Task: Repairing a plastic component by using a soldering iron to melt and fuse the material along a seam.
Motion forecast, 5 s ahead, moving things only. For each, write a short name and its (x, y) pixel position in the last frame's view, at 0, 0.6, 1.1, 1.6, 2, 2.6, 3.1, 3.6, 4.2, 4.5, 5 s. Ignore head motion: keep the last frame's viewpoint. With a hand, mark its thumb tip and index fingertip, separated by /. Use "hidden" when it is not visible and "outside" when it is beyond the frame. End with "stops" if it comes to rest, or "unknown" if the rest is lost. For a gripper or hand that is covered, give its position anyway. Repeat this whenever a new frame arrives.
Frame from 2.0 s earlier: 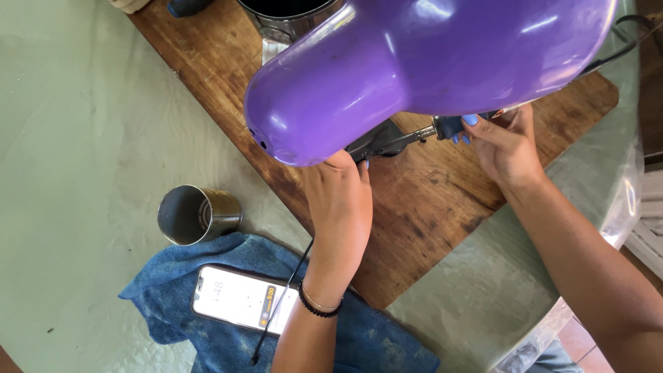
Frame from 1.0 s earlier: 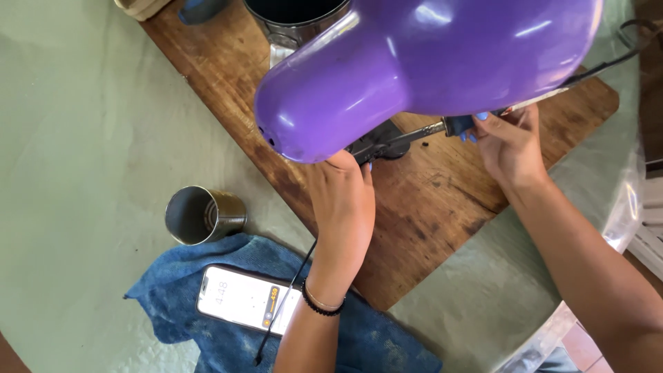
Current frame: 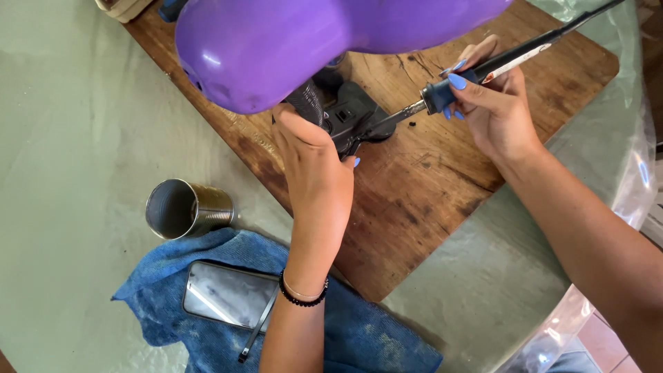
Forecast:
soldering iron with blue and black handle: (459, 85) (457, 89) (451, 96) stops
left hand: (347, 155)/(299, 114) (339, 122)/(289, 102) (324, 116)/(303, 115) (324, 118)/(299, 110) (323, 119)/(306, 117) (323, 118)/(307, 119) (325, 117)/(309, 118) (324, 120)/(305, 118) (324, 118)/(309, 123) (324, 118)/(307, 119) (325, 118)/(305, 117)
right hand: (452, 78)/(468, 70) (452, 81)/(466, 74) (443, 91)/(460, 80) stops

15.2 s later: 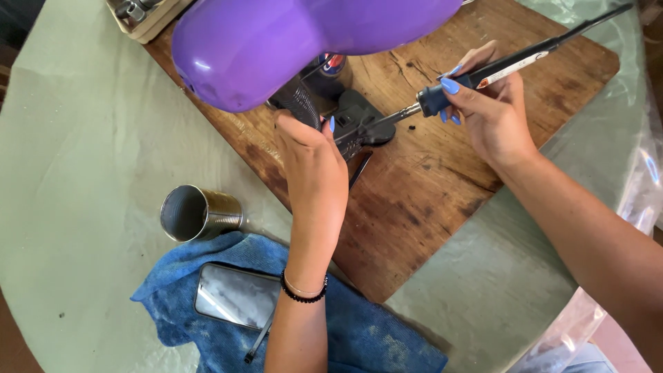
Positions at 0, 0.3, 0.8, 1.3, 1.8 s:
right hand: (445, 84)/(459, 78) (440, 88)/(460, 78) stops

